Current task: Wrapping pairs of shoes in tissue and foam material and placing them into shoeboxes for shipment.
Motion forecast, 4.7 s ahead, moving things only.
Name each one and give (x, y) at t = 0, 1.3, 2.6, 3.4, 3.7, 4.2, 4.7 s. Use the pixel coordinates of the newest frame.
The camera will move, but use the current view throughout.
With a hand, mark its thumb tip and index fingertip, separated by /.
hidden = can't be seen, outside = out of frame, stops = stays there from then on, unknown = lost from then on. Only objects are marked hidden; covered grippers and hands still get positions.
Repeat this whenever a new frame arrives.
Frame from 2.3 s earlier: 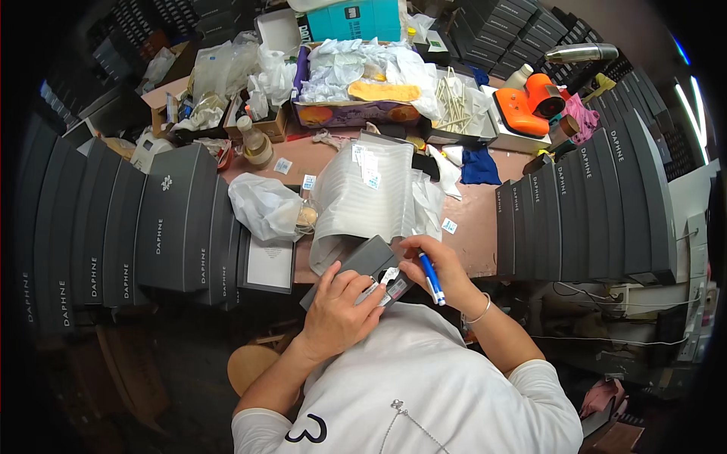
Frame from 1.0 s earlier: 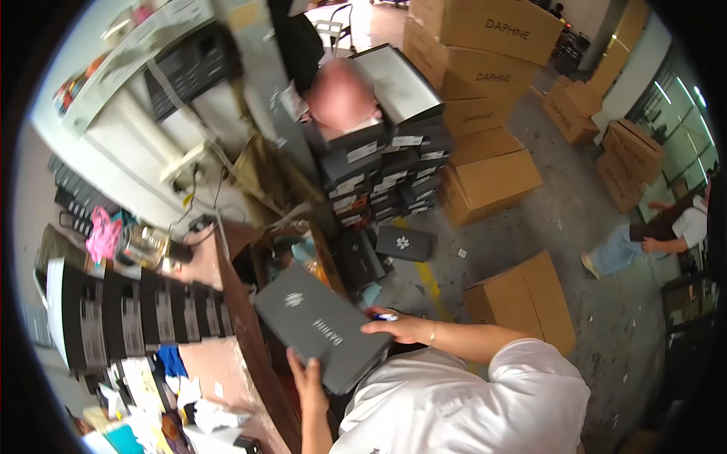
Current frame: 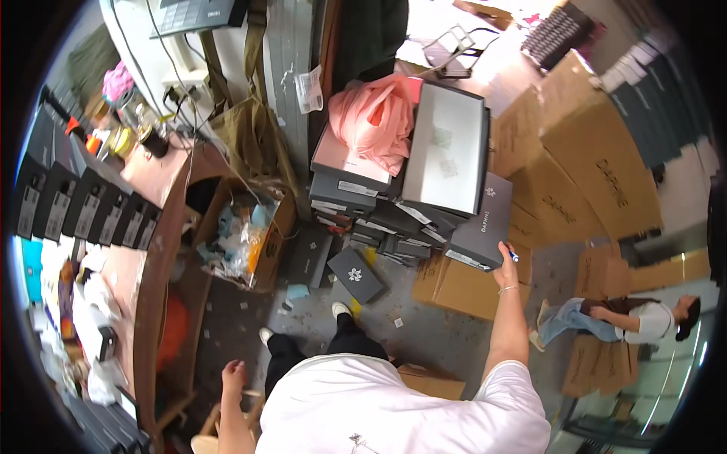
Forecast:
dark grey shoebox lid: (483, 221) (543, 271) hidden hidden hidden hidden hidden
blue marker pen: (512, 254) (480, 258) (336, 337) (168, 364) (109, 383) (62, 359) (56, 357)
left hand: (243, 363)/(241, 361) (288, 397)/(282, 395) (237, 385)/(239, 382) (213, 429)/(216, 427) (213, 424)/(214, 421) (197, 435)/(200, 433) (195, 431)/(202, 431)
right hand: (502, 241)/(502, 239) (472, 257)/(467, 266) (333, 342)/(340, 342) (177, 362)/(184, 362) (111, 371)/(120, 375) (66, 352)/(67, 351) (64, 358)/(62, 353)

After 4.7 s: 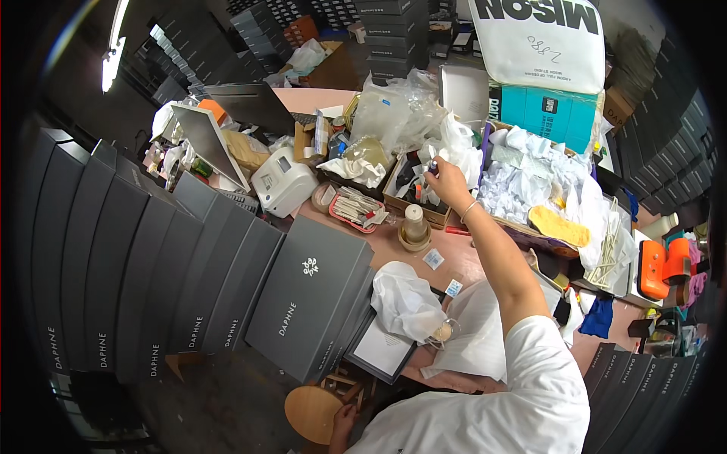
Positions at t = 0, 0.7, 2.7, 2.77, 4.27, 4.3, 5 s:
blue marker pen: (433, 166) (419, 193) hidden hidden hidden hidden hidden
silver high-heeled sandal: (441, 333) (441, 333) (441, 333) (441, 333) (490, 379) (492, 375) (474, 362)
white tissue shoe bag: (406, 301) (406, 301) (406, 301) (406, 301) (386, 263) (392, 262) (403, 267)
left hand: (355, 406)/(353, 404) (368, 387)/(366, 382) (365, 409)/(364, 406) (365, 409)/(364, 406) (388, 302)/(386, 282) (411, 306)/(405, 288) (452, 334)/(478, 330)
right hand: (427, 174)/(433, 167) (475, 208)/(476, 191) (418, 178)/(418, 170) (417, 179)/(417, 170) (494, 403)/(501, 377) (501, 402)/(508, 377) (469, 401)/(491, 371)

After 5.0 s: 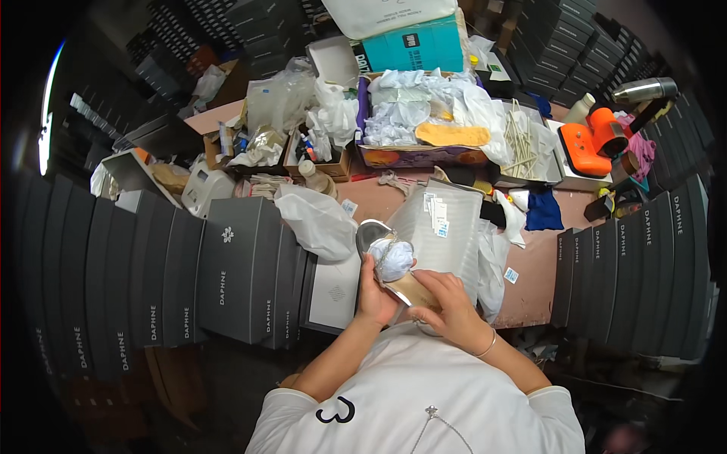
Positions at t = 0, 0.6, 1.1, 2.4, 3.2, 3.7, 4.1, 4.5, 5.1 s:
silver high-heeled sandal: (398, 272) (383, 299) (372, 307) (382, 347) (384, 319) (406, 282) (406, 287) (408, 261) (415, 271)
black oval sponge: (493, 213) (493, 213) (493, 213) (440, 306) (479, 228) (526, 203) (526, 203) (519, 192) (508, 202)
left hand: (368, 255)/(397, 246) (379, 247)/(405, 259) (408, 264)/(420, 274) (421, 320)/(429, 311) (412, 286)/(418, 283) (402, 246)/(418, 245) (406, 299)/(415, 271) (432, 248)/(432, 246) (447, 248)/(444, 246)
right hand: (415, 316)/(419, 276) (391, 288)/(403, 260) (490, 233)/(495, 218) (446, 325)/(439, 313) (476, 239)/(477, 228) (423, 272)/(427, 236) (425, 263)/(430, 243) (507, 211)/(516, 192) (507, 224)/(511, 199)

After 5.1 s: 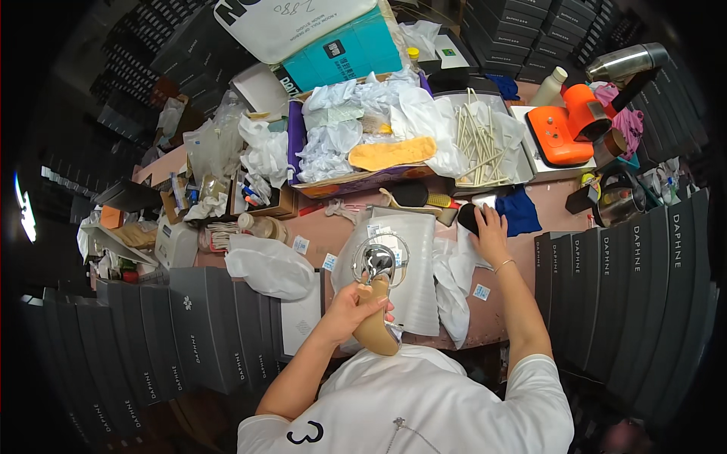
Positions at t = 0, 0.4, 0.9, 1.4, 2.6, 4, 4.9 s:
silver high-heeled sandal: (376, 301) (372, 305) (366, 328) (355, 339) (336, 329) (307, 293) (307, 293)
black oval sponge: (469, 218) (489, 210) (382, 312) (350, 338) (339, 342) (509, 260) (509, 260)
white foam sheet: (403, 267) (403, 267) (403, 267) (403, 267) (403, 267) (392, 267) (455, 286)
left hand: (384, 299)/(386, 293) (384, 308)/(380, 295) (381, 329)/(382, 312) (357, 338)/(345, 320) (320, 295)/(337, 293) (403, 303)/(401, 282) (334, 318)/(345, 306)
right hand: (475, 235)/(478, 208) (489, 218)/(496, 193) (401, 315)/(377, 307) (378, 341)/(354, 337) (363, 348)/(338, 339) (459, 307)/(466, 290) (378, 319)/(368, 292)

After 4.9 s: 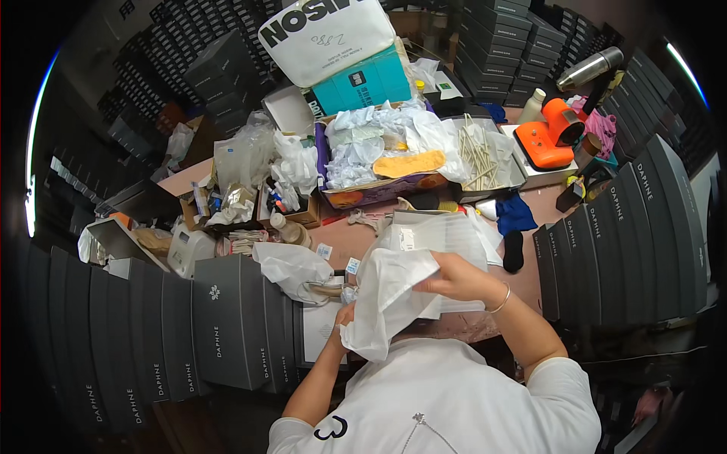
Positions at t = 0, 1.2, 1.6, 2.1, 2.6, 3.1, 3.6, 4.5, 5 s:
silver high-heeled sandal: hidden (398, 271) (371, 265) (357, 282) (390, 342) (404, 349) (395, 364) (401, 355) (393, 324)
white tissue shoe bag: (389, 297) (438, 243) stops
black oval sponge: (513, 251) (513, 251) (513, 251) (513, 251) (513, 251) (521, 242) (416, 317) (423, 285) (502, 255)
left hand: (365, 309)/(373, 300) (386, 256)/(408, 262) (370, 260)/(375, 255) (361, 278)/(357, 265) (397, 309)/(402, 287) (415, 325)/(415, 314) (416, 340)/(419, 327) (415, 338)/(417, 319) (387, 292)/(385, 278)
right hand: (419, 285)/(408, 263) (446, 263)/(440, 244) (396, 294)/(392, 273) (392, 293)/(394, 261) (417, 317)/(407, 308) (520, 251)/(526, 240) (424, 330)/(417, 324) (428, 296)/(429, 289) (479, 254)/(487, 228)

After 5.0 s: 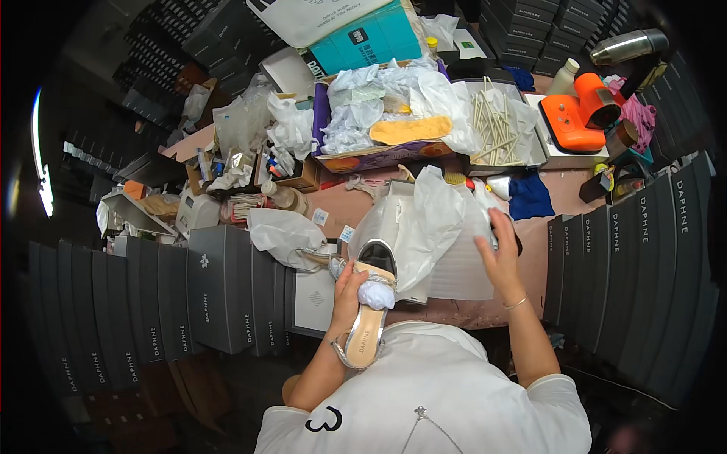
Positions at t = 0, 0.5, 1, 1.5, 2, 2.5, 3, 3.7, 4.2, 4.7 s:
silver high-heeled sandal: (370, 306) (379, 305) (357, 293) (363, 282) (362, 283) (369, 290) (399, 282) (380, 300) (346, 315) (353, 307)
black oval sponge: (513, 242) (513, 242) (513, 242) (513, 242) (513, 242) (513, 242) (513, 242) (408, 250) (383, 270) (501, 208)
left hand: (366, 272)/(368, 255) (369, 308)/(354, 274) (351, 285)/(368, 279) (352, 270)/(379, 276) (318, 311)/(322, 309) (312, 284)/(322, 276) (406, 297)/(401, 266) (391, 268)/(406, 267) (371, 299)/(381, 288) (366, 299)/(374, 287)
right hand: (477, 239)/(489, 211) (389, 294)/(388, 268) (378, 328)/(377, 314) (375, 326)/(371, 318) (388, 310)/(386, 303) (414, 298)/(410, 292) (431, 292)/(415, 286) (429, 273)/(410, 252) (404, 287)/(385, 273) (503, 225)/(508, 203)

